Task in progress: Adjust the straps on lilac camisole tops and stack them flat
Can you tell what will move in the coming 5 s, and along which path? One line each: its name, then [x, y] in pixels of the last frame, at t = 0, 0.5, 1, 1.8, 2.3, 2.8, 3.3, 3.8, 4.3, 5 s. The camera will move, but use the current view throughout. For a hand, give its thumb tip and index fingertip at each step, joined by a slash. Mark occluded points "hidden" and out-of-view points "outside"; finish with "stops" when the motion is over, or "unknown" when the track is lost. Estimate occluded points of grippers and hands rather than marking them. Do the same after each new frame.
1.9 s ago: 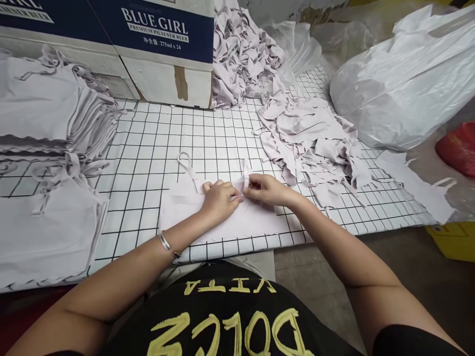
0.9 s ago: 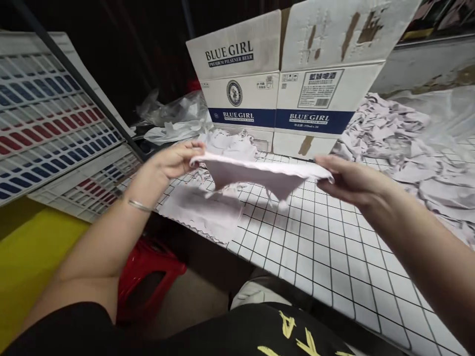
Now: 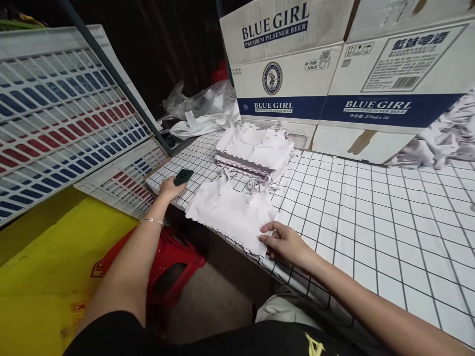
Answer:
black smartphone: [183, 177] [184, 176] [174, 172] [184, 180] hidden hidden hidden hidden hidden hidden
lilac camisole top: hidden hidden hidden hidden hidden outside hidden outside outside [416, 298]
left hand: [191, 188]/[182, 184] [188, 181]/[175, 175] [160, 160]/[185, 164] [200, 175]/[195, 167] [439, 193]/[428, 188] outside unknown
right hand: [259, 236]/[263, 233] [261, 234]/[265, 232] [262, 234]/[265, 232] [271, 242]/[270, 234] outside outside unknown

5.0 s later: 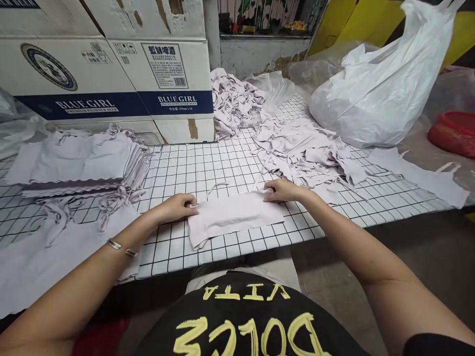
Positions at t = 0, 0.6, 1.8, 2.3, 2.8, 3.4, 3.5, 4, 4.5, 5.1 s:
lilac camisole top: [235, 215] [223, 111] [246, 195] [248, 210] [247, 211] [237, 198] [235, 200] [230, 204] stops
left hand: [200, 211]/[194, 209] [164, 99]/[170, 97] [285, 206]/[287, 213] [231, 176]/[224, 178] [233, 223]/[229, 201] [231, 231]/[226, 210] [229, 233]/[226, 212] [231, 144]/[232, 151] [241, 158]/[237, 142] [254, 147]/[250, 150]
right hand: [265, 201]/[266, 193] [271, 105]/[279, 103] [201, 212]/[203, 223] [270, 176]/[271, 177] [226, 180]/[235, 172] [221, 109]/[220, 107] [228, 115]/[226, 112] [238, 113]/[237, 115] [257, 127]/[261, 119] [259, 144]/[258, 139]

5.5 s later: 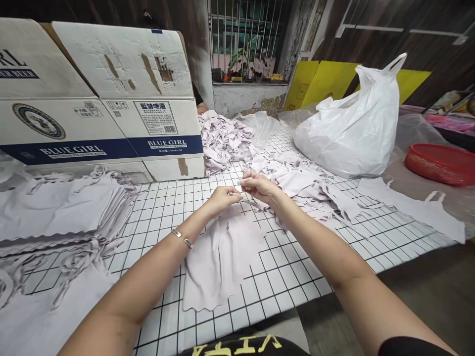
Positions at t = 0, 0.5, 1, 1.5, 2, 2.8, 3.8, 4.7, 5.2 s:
lilac camisole top: [223, 257] [223, 254] [226, 249] [235, 239] [201, 147] [220, 284] [214, 286] [218, 283] [222, 283]
left hand: [243, 195]/[239, 195] [188, 267]/[190, 251] [204, 294]/[196, 281] [204, 272]/[206, 268] [129, 128]/[131, 138] [169, 324]/[171, 310] [181, 186]/[179, 181] [189, 212]/[193, 209] [203, 272]/[196, 276]
right hand: [238, 180]/[245, 175] [257, 231]/[260, 230] [272, 241]/[272, 244] [276, 225]/[280, 221] [252, 130]/[252, 129] [269, 276]/[266, 262] [224, 273]/[217, 267] [193, 232]/[202, 229] [206, 238]/[212, 233]

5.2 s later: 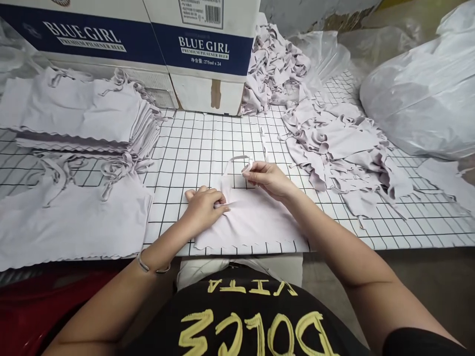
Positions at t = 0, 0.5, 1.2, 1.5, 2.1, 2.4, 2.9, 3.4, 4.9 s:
lilac camisole top: [249, 220] [246, 221] [245, 221] [245, 221] [244, 221] [243, 218] [241, 215] [245, 210] [265, 223]
left hand: [230, 207]/[224, 209] [230, 205]/[226, 208] [229, 206]/[225, 209] [229, 207]/[225, 209] [228, 206]/[221, 210] [228, 215]/[221, 206] [200, 248]/[206, 224] [305, 261]/[313, 234] [312, 181]/[324, 183]
right hand: [244, 176]/[247, 174] [231, 198]/[241, 201] [233, 201]/[239, 202] [233, 201]/[240, 202] [231, 201]/[235, 204] [222, 199]/[228, 186] [285, 219]/[283, 215] [276, 161]/[274, 163] [306, 214]/[296, 214]

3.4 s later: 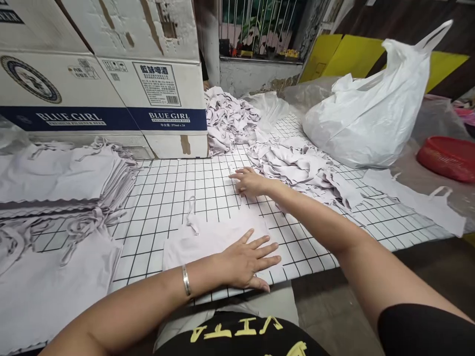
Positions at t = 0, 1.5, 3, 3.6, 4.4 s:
lilac camisole top: [219, 245] [231, 257] [224, 254] stops
left hand: [276, 291]/[283, 258] [262, 209]/[270, 209] [248, 198]/[252, 202] [241, 236]/[241, 237] [245, 237]/[241, 240]
right hand: [243, 192]/[241, 194] [262, 240]/[257, 242] [267, 251]/[266, 258] [253, 220]/[257, 220] [248, 229]/[253, 232]

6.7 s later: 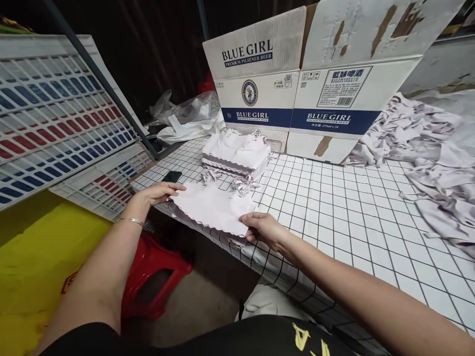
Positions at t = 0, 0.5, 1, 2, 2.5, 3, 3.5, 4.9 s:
lilac camisole top: [212, 206] [216, 205] [225, 210] stops
lilac camisole top: hidden hidden hidden outside [369, 243] [344, 224] [410, 258] outside
left hand: [181, 199]/[185, 193] [194, 189]/[189, 192] [304, 183]/[295, 178] outside [336, 213]/[320, 204] [314, 200]/[316, 197] [372, 260]/[369, 249] outside/[460, 212]
right hand: [240, 220]/[241, 222] [236, 224]/[236, 218] [454, 221]/[467, 219] unknown

